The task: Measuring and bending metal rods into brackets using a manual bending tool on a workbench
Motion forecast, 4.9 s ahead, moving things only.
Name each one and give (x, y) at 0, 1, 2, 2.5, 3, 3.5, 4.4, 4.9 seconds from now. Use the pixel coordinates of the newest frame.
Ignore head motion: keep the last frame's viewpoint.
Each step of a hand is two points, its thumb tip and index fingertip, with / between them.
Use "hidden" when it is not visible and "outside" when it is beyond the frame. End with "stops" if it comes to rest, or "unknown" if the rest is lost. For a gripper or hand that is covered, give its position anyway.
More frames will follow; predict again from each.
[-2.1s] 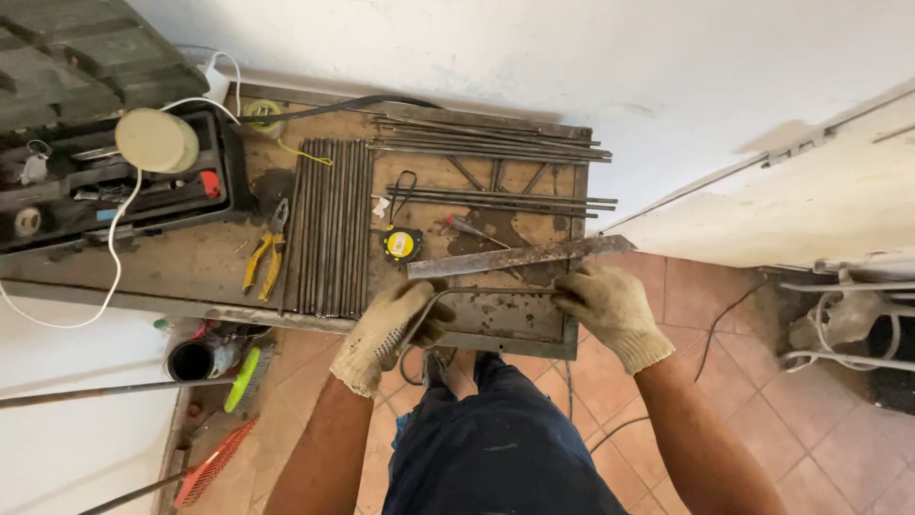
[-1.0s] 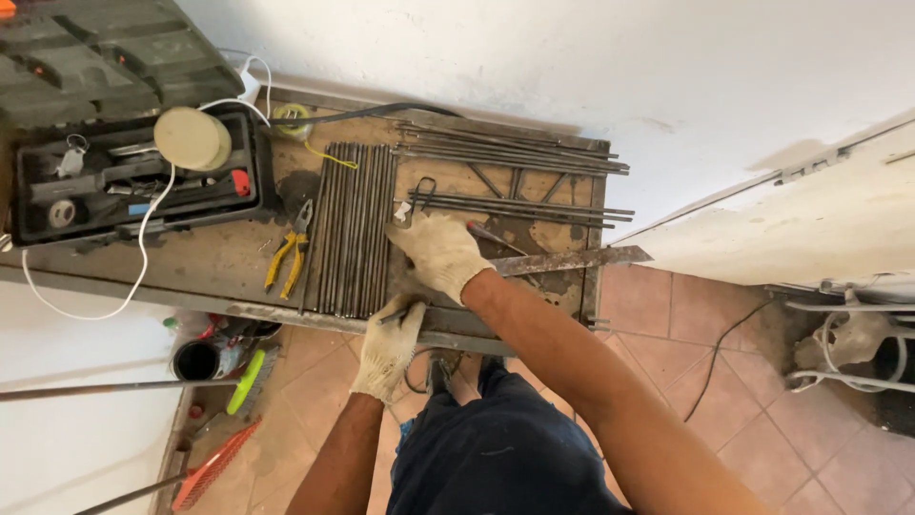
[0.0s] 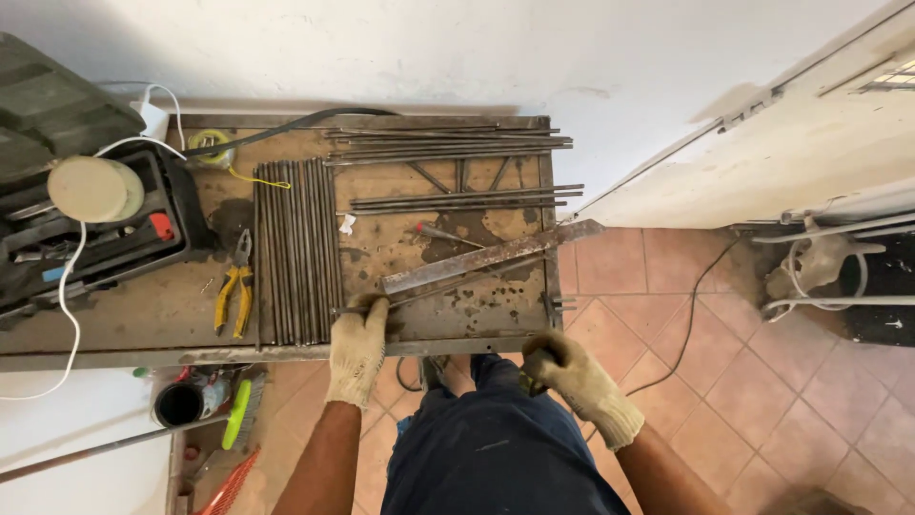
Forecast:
bent metal rod: (443, 288) (464, 285) (471, 279) (471, 279) (471, 279) (471, 279) (474, 283) (477, 259)
yellow and black tape measure: (532, 378) (532, 356) (459, 311) (455, 324) (493, 314) (472, 302) (378, 273) (390, 276)
red-capped screwdriver: (448, 236) (448, 236) (448, 236) (427, 230) (522, 300) (580, 260) (578, 248) (586, 254)
left hand: (385, 301)/(385, 302) (413, 292)/(400, 309) (451, 313)/(450, 283) (471, 346)/(445, 269) (523, 337)/(510, 264) (497, 307)/(488, 291) (389, 269)/(387, 264) (400, 281)/(400, 277)
right hand: (530, 369)/(519, 350) (517, 379)/(518, 339) (471, 355)/(464, 314) (439, 234)/(440, 225) (507, 315)/(504, 294) (568, 269)/(566, 267) (563, 254)/(568, 263) (564, 251)/(562, 255)

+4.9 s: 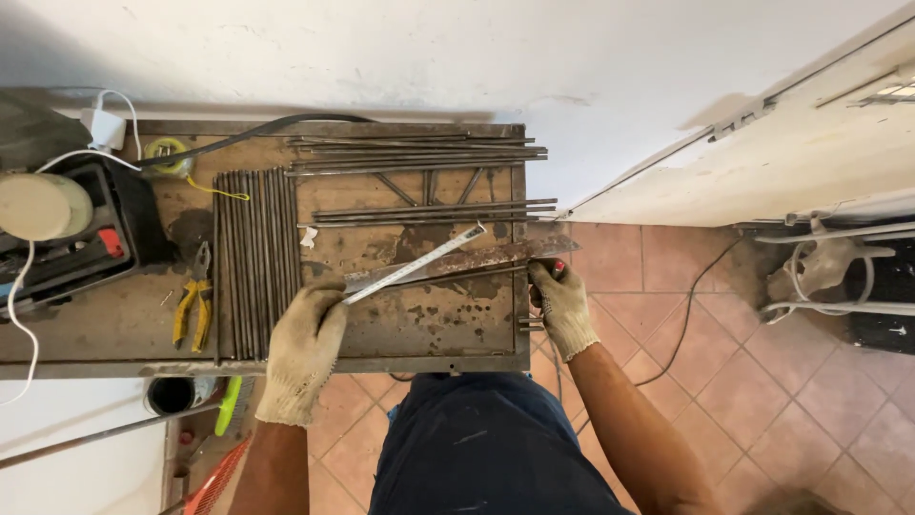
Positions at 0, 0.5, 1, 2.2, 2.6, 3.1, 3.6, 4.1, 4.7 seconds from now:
yellow and black tape measure: (333, 302) (333, 303) (408, 313) (402, 298) stops
red-capped screwdriver: (558, 267) (557, 265) (555, 267) (554, 271) (556, 269) (555, 266) (554, 266) (569, 265) (509, 301)
left hand: (344, 307)/(347, 301) (339, 303)/(342, 295) (420, 315)/(418, 322) (415, 300)/(402, 315) (413, 301)/(404, 313) (413, 293)/(401, 315) (412, 296)/(398, 307) (406, 298)/(395, 304) (415, 300)/(398, 313)
right hand: (532, 266)/(531, 269) (531, 267)/(532, 267) (531, 267)/(530, 268) (529, 272)/(530, 260) (529, 270)/(528, 262) (530, 264)/(530, 263) (528, 267)/(529, 271) (546, 262)/(544, 267) (476, 298)/(474, 278)

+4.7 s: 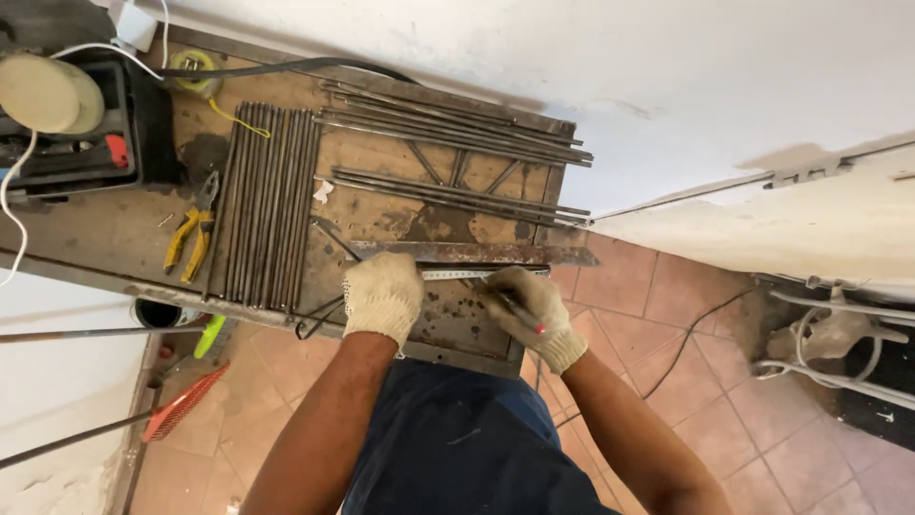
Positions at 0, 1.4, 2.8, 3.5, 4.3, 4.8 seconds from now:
bent metal rod: (432, 267) (432, 264) (429, 262) (429, 264) (411, 275) (418, 285)
yellow and black tape measure: (410, 276) (416, 276) (414, 277) (413, 277) (326, 263) (261, 252)
red-capped screwdriver: (518, 310) (504, 319) (505, 318) (519, 305) (474, 181) (474, 181)
left hand: (420, 284)/(401, 293) (412, 275)/(410, 275) (404, 271)/(405, 288) (410, 276)/(402, 287) (317, 239)/(291, 226) (327, 251)/(329, 231)
right hand: (484, 299)/(488, 278) (474, 296)/(479, 293) (465, 299)/(471, 292) (478, 284)/(479, 268) (490, 285)/(491, 271) (496, 301)/(509, 282)

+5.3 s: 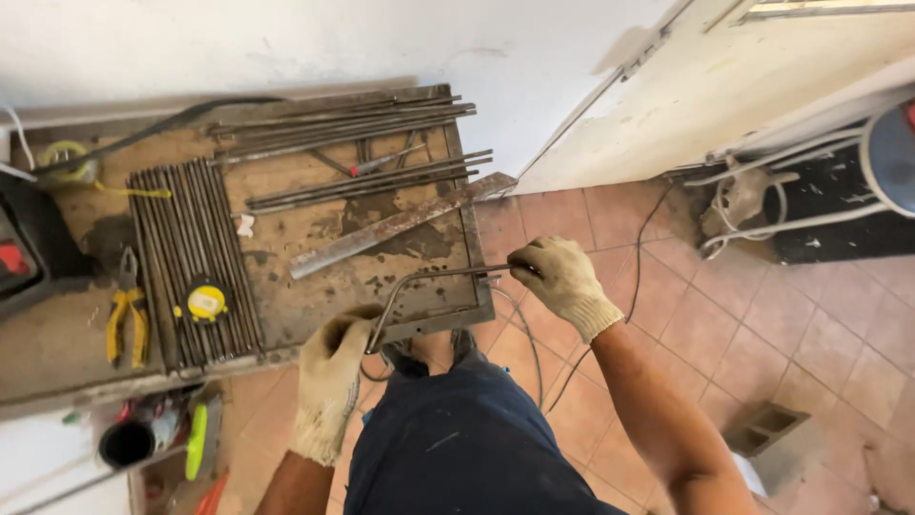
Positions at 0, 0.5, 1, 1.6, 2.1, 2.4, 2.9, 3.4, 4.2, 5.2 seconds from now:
bent metal rod: (443, 273) (463, 279) (464, 281) (460, 282) (462, 281) stops
rusty metal tube: (405, 222) (405, 222) (405, 222) (405, 222) (405, 222) (405, 222) (405, 222) (405, 222) (411, 216) (503, 294)
left hand: (362, 327)/(384, 319) (414, 330)/(411, 305) (419, 324)/(411, 301) (414, 327)/(406, 307) (413, 321)/(411, 301) (408, 319)/(409, 302) (417, 324)/(416, 291) (427, 305)/(423, 284) (422, 303)/(414, 290) (421, 303)/(417, 298)
right hand: (512, 268)/(511, 264) (518, 279)/(517, 264) (516, 280)/(514, 266) (516, 280)/(514, 268) (515, 277)/(514, 265) (514, 276)/(513, 267) (508, 279)/(506, 268) (508, 279)/(504, 267) (450, 230)/(456, 214) (515, 347)/(526, 321)

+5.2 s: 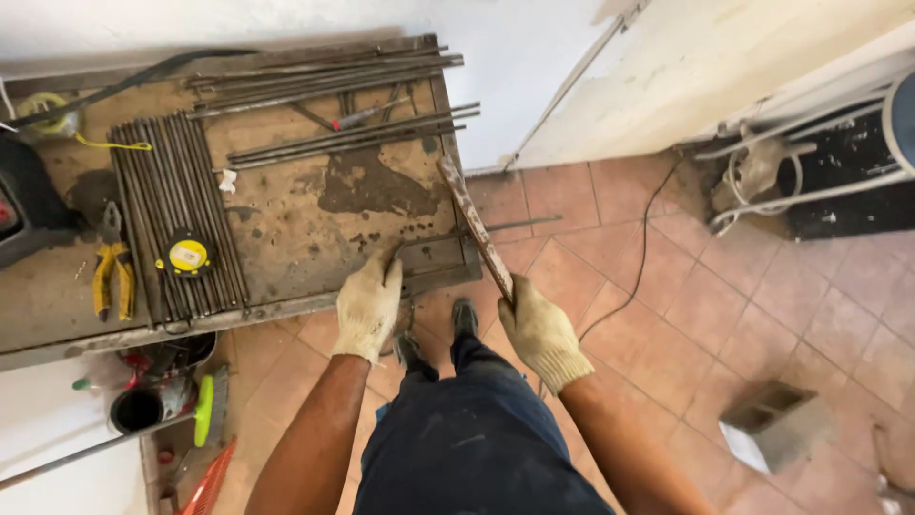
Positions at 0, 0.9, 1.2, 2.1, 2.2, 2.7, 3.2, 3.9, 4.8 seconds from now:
rusty metal tube: (489, 250) (495, 263) (579, 274) (624, 228) (624, 228) (602, 220) (596, 219) (599, 224) (577, 288)
right hand: (498, 302)/(511, 277) (506, 306)/(505, 298) (562, 314)/(580, 287) (612, 245)/(620, 222) (610, 246)/(621, 225) (587, 239)/(599, 217) (580, 239)/(596, 219) (576, 245)/(601, 225) (570, 296)/(587, 288)

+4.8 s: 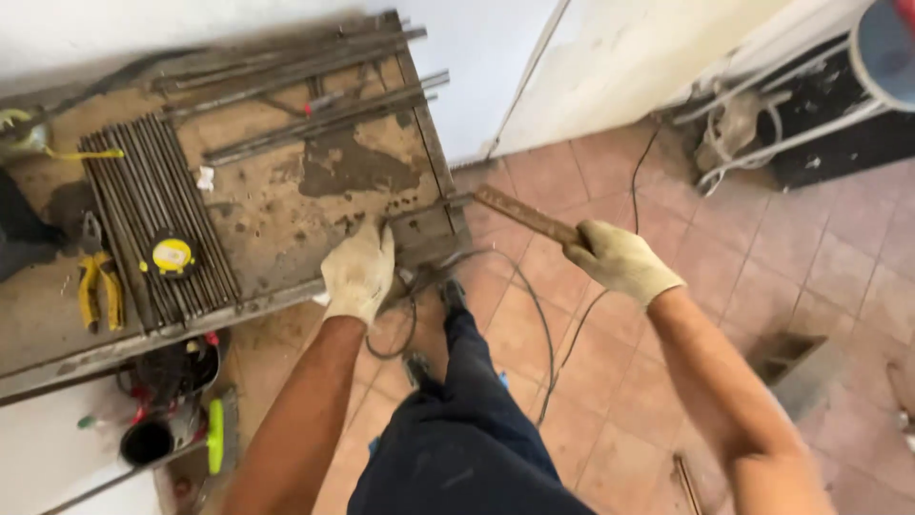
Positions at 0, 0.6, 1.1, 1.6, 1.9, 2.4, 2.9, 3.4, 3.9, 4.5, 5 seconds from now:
rusty metal tube: (569, 237) (566, 235) (548, 257) (568, 289) (567, 266) (560, 273) (548, 285) (551, 288) (601, 332) (615, 351) (613, 348)
left hand: (389, 226)/(381, 231) (392, 219)/(382, 240) (392, 218)/(380, 239) (397, 218)/(382, 237) (390, 224)/(383, 237) (394, 259)/(397, 278) (397, 271)/(396, 282) (386, 264)/(395, 286) (351, 288)/(382, 299) (355, 314)/(348, 287) (345, 284)/(363, 299)
right hand: (564, 249)/(580, 241) (562, 234)/(575, 251) (547, 259)/(555, 277) (564, 285)/(559, 302) (558, 262)/(563, 284) (548, 270)/(545, 285) (540, 279)/(537, 297) (541, 281)/(542, 306) (590, 324)/(593, 347) (605, 343)/(613, 370) (599, 345)/(606, 366)

